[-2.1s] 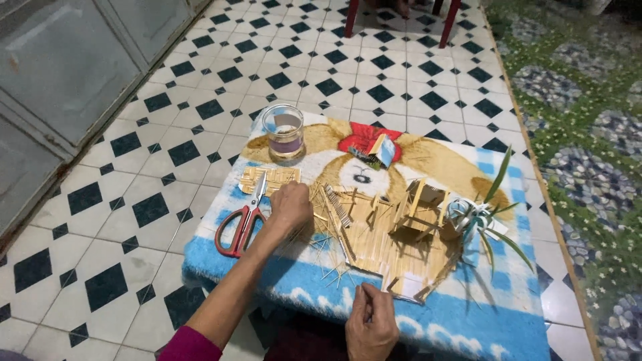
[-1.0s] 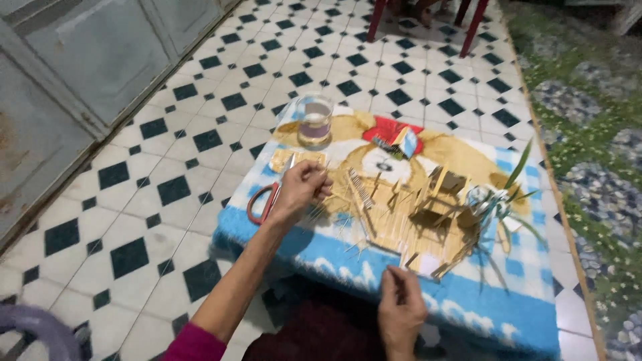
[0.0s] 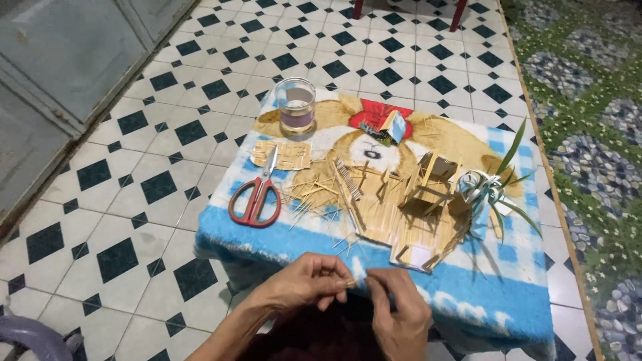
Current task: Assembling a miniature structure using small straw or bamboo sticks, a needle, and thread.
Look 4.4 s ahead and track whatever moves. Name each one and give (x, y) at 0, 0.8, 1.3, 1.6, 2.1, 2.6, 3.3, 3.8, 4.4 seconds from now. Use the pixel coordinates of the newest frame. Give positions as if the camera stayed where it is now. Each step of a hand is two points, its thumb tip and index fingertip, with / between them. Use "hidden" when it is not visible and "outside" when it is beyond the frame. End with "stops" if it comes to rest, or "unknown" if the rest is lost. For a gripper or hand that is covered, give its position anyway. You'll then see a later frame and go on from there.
small bunch of thin bamboo sticks: (348, 284) (351, 233) (344, 216) (344, 217) (344, 216) (344, 216) (344, 217) (350, 226) (383, 249)
thin bamboo stick: hidden (418, 299) (419, 263) (417, 256) (415, 251) (414, 250) stops
left hand: (345, 286)/(349, 286) (349, 235)/(353, 235) (338, 219)/(342, 215) (339, 218)/(343, 217) (339, 218)/(343, 217) (339, 218)/(344, 217) (339, 219)/(344, 216) (346, 229)/(351, 223) (380, 254)/(384, 253)
right hand: (373, 286)/(370, 277) (427, 307)/(430, 309) (425, 278)/(424, 279) (421, 273)/(422, 276) (417, 269)/(419, 271) (414, 268)/(417, 269) (412, 268)/(415, 269) (414, 275)/(418, 267) (408, 272)/(415, 266)

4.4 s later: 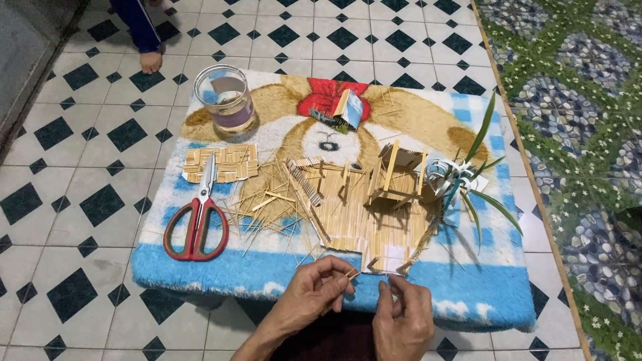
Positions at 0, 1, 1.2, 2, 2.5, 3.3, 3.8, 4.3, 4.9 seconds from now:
thin bamboo stick: hidden hidden hidden hidden (388, 291) (394, 294) (407, 307) (394, 279) (385, 270)
right hand: (384, 290)/(392, 282) (386, 284)/(389, 279) (385, 284)/(390, 278) (368, 296)/(373, 285) (403, 292)/(401, 289) (393, 306)/(410, 280) (398, 308)/(403, 294) (400, 293)/(399, 282) (386, 283)/(393, 276)

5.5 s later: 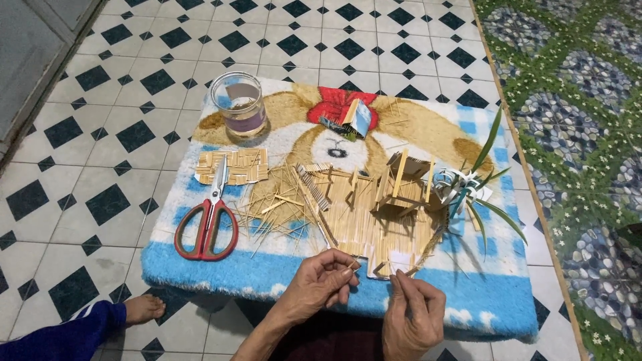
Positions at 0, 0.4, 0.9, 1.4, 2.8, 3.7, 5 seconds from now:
thin bamboo stick: (393, 270) (395, 270) (399, 271) (397, 271) (398, 272) (398, 272) (403, 279)
right hand: (394, 280)/(400, 276) (398, 280)/(404, 276) (402, 285)/(408, 281) (401, 283)/(408, 280) (400, 285)/(405, 278) (400, 284)/(407, 279) (409, 293)/(415, 288)

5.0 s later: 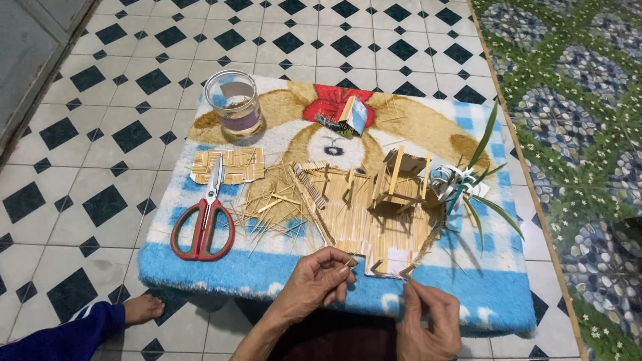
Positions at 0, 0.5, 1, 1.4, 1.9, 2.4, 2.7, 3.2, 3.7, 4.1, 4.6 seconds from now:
thin bamboo stick: (400, 277) (396, 288) (398, 284) (399, 282) (382, 299) (381, 292) (380, 290) (381, 290) (383, 294) (390, 294) (403, 306)
right hand: (407, 291)/(413, 286) (405, 297)/(409, 293) (405, 294)/(409, 291) (406, 291)/(410, 290) (394, 299)/(393, 297) (393, 291)/(390, 290) (392, 290)/(392, 288) (394, 291)/(393, 287) (394, 294)/(392, 291) (400, 307)/(403, 302) (419, 324)/(412, 314)

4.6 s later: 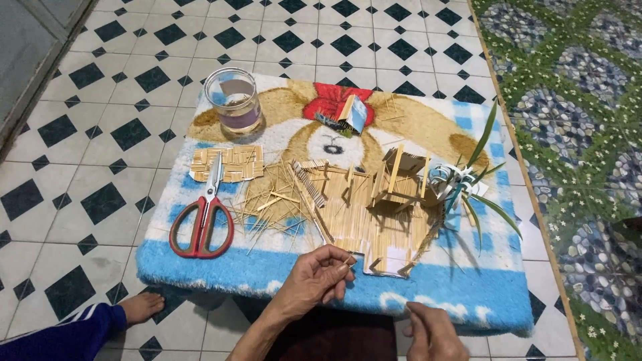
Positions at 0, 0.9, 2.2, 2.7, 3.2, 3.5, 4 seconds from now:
small bunch of thin bamboo sticks: (348, 261) (348, 261) (347, 262) (347, 262) (348, 277) stops
thin bamboo stick: (401, 305) (393, 267) (389, 263) (388, 264) hidden hidden hidden
left hand: (347, 268)/(352, 264) (346, 269)/(353, 265) (346, 271)/(352, 263) (345, 272)/(351, 264) (347, 288)/(353, 278) stops
right hand: (417, 323)/(410, 313) (398, 283)/(400, 287) (391, 281)/(397, 288) (390, 284)/(397, 286) (357, 289)/(360, 284) stops

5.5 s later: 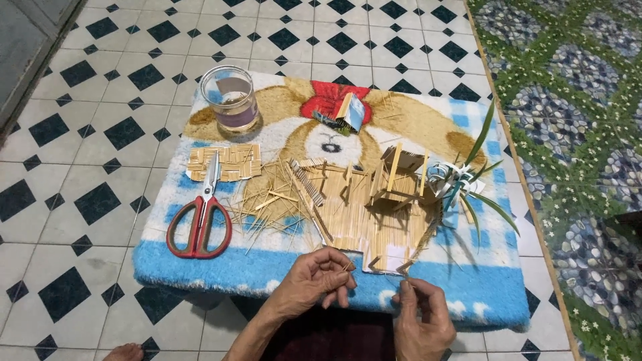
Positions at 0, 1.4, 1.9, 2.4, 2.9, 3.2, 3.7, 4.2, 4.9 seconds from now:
thin bamboo stick: (403, 276) (381, 290) (381, 289) (402, 296) (411, 300) (398, 271) (394, 263) (391, 261) hidden
right hand: (403, 289)/(408, 286) (395, 287)/(397, 286) (395, 286)/(397, 283) (415, 293)/(420, 290) (421, 310)/(426, 314) (403, 284)/(408, 292) (402, 278)/(402, 290) (398, 275)/(398, 284) (393, 306)/(393, 315)

